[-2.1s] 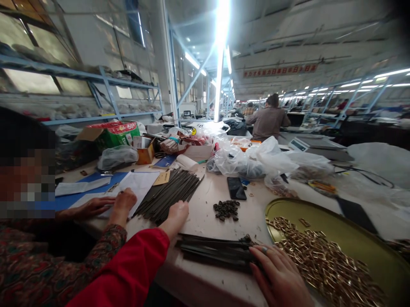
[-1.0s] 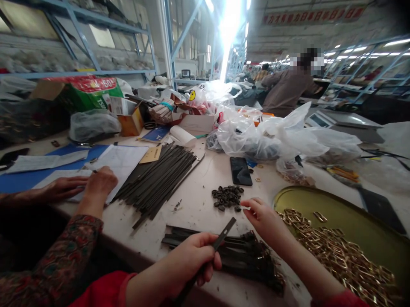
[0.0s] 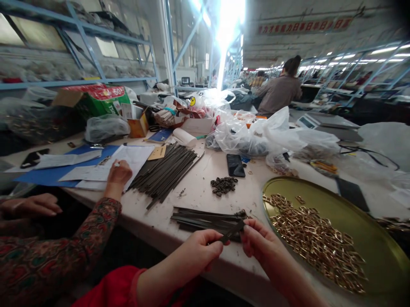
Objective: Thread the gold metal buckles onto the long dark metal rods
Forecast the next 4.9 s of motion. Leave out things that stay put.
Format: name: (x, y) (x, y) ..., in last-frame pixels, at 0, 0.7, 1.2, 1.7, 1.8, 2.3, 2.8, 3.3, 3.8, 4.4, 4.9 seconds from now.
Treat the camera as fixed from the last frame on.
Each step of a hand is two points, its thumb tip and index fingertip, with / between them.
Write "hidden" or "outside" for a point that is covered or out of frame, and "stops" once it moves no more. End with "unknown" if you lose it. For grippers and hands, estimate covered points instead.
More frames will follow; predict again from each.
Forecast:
long dark strap: (223, 239) (215, 239) (213, 236) (216, 241) (216, 242) (215, 243) (221, 249) (228, 253) (226, 260) (229, 257) (231, 231)
small dark keeper loop: (242, 224) (231, 247) (226, 246) (226, 247) (226, 249) (228, 253) (237, 248) (244, 245) (242, 251) (231, 257) hidden
left hand: (225, 245)/(231, 248) (235, 250)/(229, 248) (228, 246)/(223, 247) (222, 248)/(224, 247) (221, 251)/(223, 251) (227, 255)/(226, 253) (238, 255)/(233, 254) (230, 260)/(231, 276) (220, 270)/(222, 285) (228, 264)/(233, 279) (232, 237)/(231, 245)
right hand: (242, 225)/(241, 228) (232, 251)/(232, 246) (227, 245)/(224, 248) (229, 251)/(225, 252) (228, 253)/(225, 255) (230, 258)/(231, 264) (238, 254)/(242, 259) (248, 247)/(249, 250) (244, 252)/(245, 258) (236, 260)/(234, 254) (249, 229)/(243, 229)

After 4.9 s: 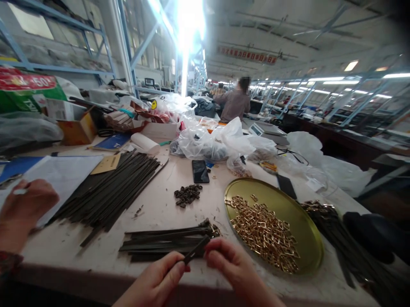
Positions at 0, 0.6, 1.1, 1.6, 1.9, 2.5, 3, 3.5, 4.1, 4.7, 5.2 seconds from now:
long dark strap: (190, 255) (188, 245) (177, 267) (172, 283) (177, 275) (183, 274) (180, 292) (184, 288) (171, 304) outside (183, 291)
gold metal buckle: hidden hidden (192, 272) (188, 285) (190, 280) (205, 264) (189, 295) (189, 288) (188, 296) (189, 306) (192, 289)
left hand: (190, 265)/(191, 272) (190, 247)/(189, 261) (190, 276)/(185, 283) (188, 283)/(183, 295) (187, 282)/(186, 290) (178, 278)/(177, 299) (186, 297)/(193, 292) (194, 289)/(187, 296) (184, 299)/outside outside (190, 297)/(194, 304)
right hand: (209, 247)/(205, 246) (228, 204)/(227, 207) (199, 278)/(196, 264) (186, 288)/(188, 279) (188, 278)/(189, 283) (206, 267)/(206, 251) (192, 294)/(191, 276) (192, 283)/(192, 287) outside/(197, 300) outside (200, 292)/(198, 297)

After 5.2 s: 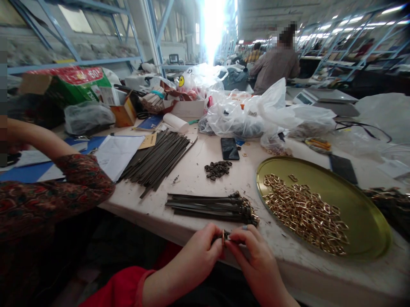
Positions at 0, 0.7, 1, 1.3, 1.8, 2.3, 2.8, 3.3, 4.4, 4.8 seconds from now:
long dark strap: (217, 237) (216, 241) (216, 246) (221, 251) (216, 211) (208, 197) (212, 216) (225, 223) (213, 231) (215, 244)
gold metal buckle: (224, 237) (222, 246) (221, 248) (229, 249) (219, 209) (211, 195) (221, 214) (221, 220) (237, 227) (242, 234)
small dark keeper loop: hidden hidden hidden hidden hidden (227, 174) (225, 213) (228, 224) (223, 229) (221, 242)
left hand: (222, 242)/(226, 247) (221, 249)/(232, 244) (219, 254)/(225, 233) (230, 259)/(240, 232) (219, 207)/(215, 216) (212, 194)/(208, 202) (219, 216)/(221, 221) (220, 229)/(228, 213) (220, 230)/(221, 232) (216, 249)/(222, 241)
right hand: (231, 240)/(229, 243) (232, 256)/(223, 242) (232, 259)/(222, 244) (231, 241)/(230, 234) (227, 185)/(225, 186) (229, 176)/(227, 179) (225, 212)/(222, 218) (227, 228)/(222, 225) (223, 226)/(225, 224) (229, 232)/(230, 236)

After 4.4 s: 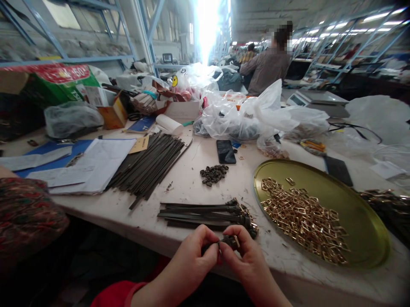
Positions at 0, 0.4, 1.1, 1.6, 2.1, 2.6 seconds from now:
long dark strap: (210, 248) (213, 264) (221, 288) (220, 268) (212, 210) hidden
gold metal buckle: (236, 242) (243, 251) (247, 279) hidden hidden hidden
small dark keeper loop: (221, 246) (219, 262) (226, 287) (229, 269) hidden hidden
left hand: (219, 246)/(220, 249) (215, 271)/(220, 260) (222, 295)/(230, 273) (223, 277)/(227, 249) (217, 218)/(215, 207) (212, 214)/(214, 210)
right hand: (222, 242)/(223, 239) (229, 250)/(229, 253) (229, 279)/(230, 285) (235, 260)/(219, 255) (232, 211)/(234, 200) (232, 215)/(234, 199)

